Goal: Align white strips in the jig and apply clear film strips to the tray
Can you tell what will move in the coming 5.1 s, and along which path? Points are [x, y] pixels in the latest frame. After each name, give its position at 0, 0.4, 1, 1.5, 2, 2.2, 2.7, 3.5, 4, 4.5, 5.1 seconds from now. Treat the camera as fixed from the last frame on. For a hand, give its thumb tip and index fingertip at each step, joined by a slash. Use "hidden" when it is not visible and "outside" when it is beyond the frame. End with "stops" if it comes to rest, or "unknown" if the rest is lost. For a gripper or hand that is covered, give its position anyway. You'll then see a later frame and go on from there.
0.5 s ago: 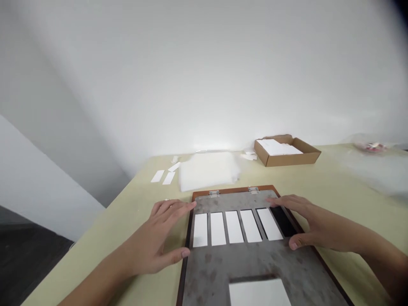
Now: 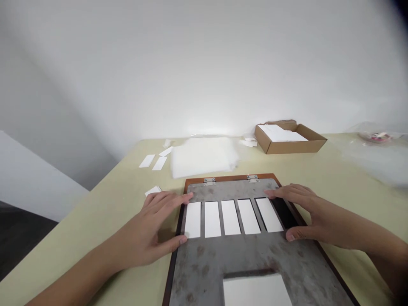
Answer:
left hand: [181, 233]/[190, 199] [181, 232]/[191, 200] [181, 232]/[193, 202] [180, 230]/[192, 202] [182, 229]/[191, 213] [183, 229]/[189, 224] [182, 231]/[192, 222] [202, 228]/[213, 203] [204, 232]/[213, 209] [206, 231]/[211, 211] [205, 228]/[214, 211]
right hand: [287, 235]/[268, 193] [285, 232]/[267, 196] [281, 232]/[263, 196] [278, 232]/[261, 197] [274, 227]/[259, 199] [274, 226]/[259, 199] [263, 235]/[252, 208] [248, 243]/[236, 204] [251, 235]/[238, 204] stops

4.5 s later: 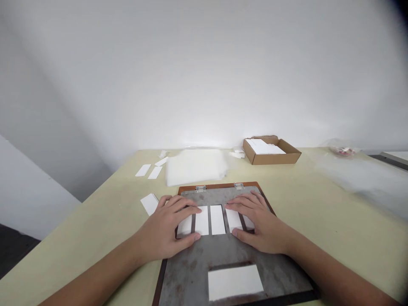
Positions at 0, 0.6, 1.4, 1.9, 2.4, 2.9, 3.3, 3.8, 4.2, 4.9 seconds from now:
left hand: [196, 233]/[201, 215] [195, 230]/[204, 215] [194, 229]/[199, 231] [196, 241]/[206, 233] [200, 250]/[214, 239] [199, 252]/[217, 236] [200, 252]/[219, 233] [200, 253]/[221, 235] [199, 252]/[217, 231] [184, 231]/[195, 216]
right hand: [235, 234]/[225, 210] [235, 233]/[225, 208] [242, 221]/[235, 215] [234, 228]/[226, 211] [232, 231]/[227, 215] [232, 230]/[226, 215] [232, 230]/[226, 215] [228, 239]/[223, 223] [241, 212]/[236, 200] [265, 190]/[262, 195]

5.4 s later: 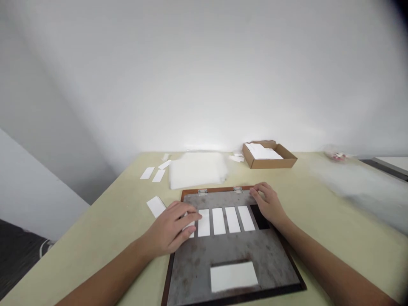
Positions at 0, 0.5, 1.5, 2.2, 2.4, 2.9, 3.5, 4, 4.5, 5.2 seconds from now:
hinged slotted metal plate: [228, 241] [228, 241] [228, 241] [228, 240] [227, 239] [230, 181] [223, 158] [220, 159] stops
clear film strip: hidden hidden hidden hidden hidden [187, 248] [187, 248] [187, 248] [187, 248] [189, 232]
left hand: [191, 225]/[201, 219] [191, 217]/[201, 213] [196, 222]/[205, 217] [221, 285]/[218, 274] [222, 288]/[219, 276] [226, 171]/[212, 175] [170, 224]/[177, 219] [180, 224]/[188, 219] [175, 226]/[187, 225] [161, 268]/[169, 263]
right hand: [253, 189]/[252, 195] [252, 187]/[251, 192] [251, 189]/[251, 196] [244, 279]/[228, 260] [246, 280]/[229, 272] [236, 171]/[239, 168] [221, 138]/[226, 135] [208, 145]/[213, 133] [177, 274]/[177, 215] [189, 231]/[185, 210]

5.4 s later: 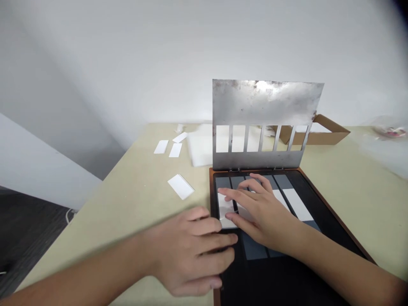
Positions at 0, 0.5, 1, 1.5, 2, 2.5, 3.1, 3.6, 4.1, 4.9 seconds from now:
clear film strip: [227, 217] [226, 207] [226, 204] [226, 205] [225, 203] [225, 204] [225, 202] stops
left hand: [221, 284]/[232, 258] [218, 259]/[232, 240] [217, 244]/[228, 230] [216, 245]/[225, 232] [219, 241]/[232, 225] [214, 229]/[226, 218] [224, 267]/[239, 239] [223, 252]/[237, 228] [222, 257]/[238, 228] [222, 252]/[240, 226]
right hand: [229, 214]/[221, 193] [229, 217]/[221, 194] [227, 228]/[220, 196] [234, 209]/[221, 197] [235, 206]/[220, 198] [224, 223]/[219, 197] [227, 212]/[222, 198] [235, 204]/[220, 199] [225, 208]/[222, 186] [230, 202]/[222, 183]

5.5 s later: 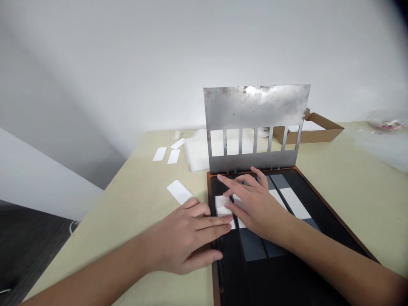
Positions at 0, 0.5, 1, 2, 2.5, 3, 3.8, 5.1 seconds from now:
left hand: [220, 255]/[236, 229] [220, 254]/[236, 228] [217, 243]/[231, 228] [216, 241]/[230, 228] [219, 248]/[233, 231] [235, 225]/[229, 228] [251, 291]/[256, 253] [252, 290]/[254, 253]
right hand: [229, 202]/[218, 184] [230, 207]/[223, 209] [230, 209]/[223, 209] [227, 217]/[229, 223] [242, 187]/[239, 207] [256, 193]/[249, 188] [251, 225]/[242, 189] [253, 222]/[241, 191]

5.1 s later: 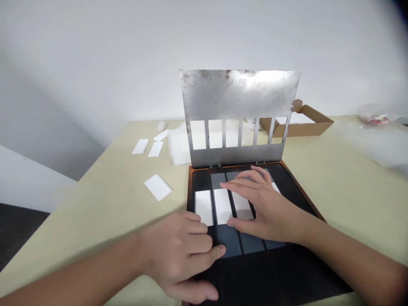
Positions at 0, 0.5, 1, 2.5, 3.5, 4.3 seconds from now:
clear film strip: [228, 238] [228, 238] [228, 238] [228, 239] [228, 239] [224, 213]
left hand: [219, 295]/[228, 253] [218, 296]/[226, 253] [218, 294]/[226, 253] [218, 297]/[227, 252] outside/[233, 262] [218, 255]/[231, 218]
right hand: [231, 221]/[221, 188] [230, 222]/[220, 194] [230, 223]/[220, 195] [228, 223]/[221, 200] [228, 223]/[219, 197] [227, 225]/[221, 201]

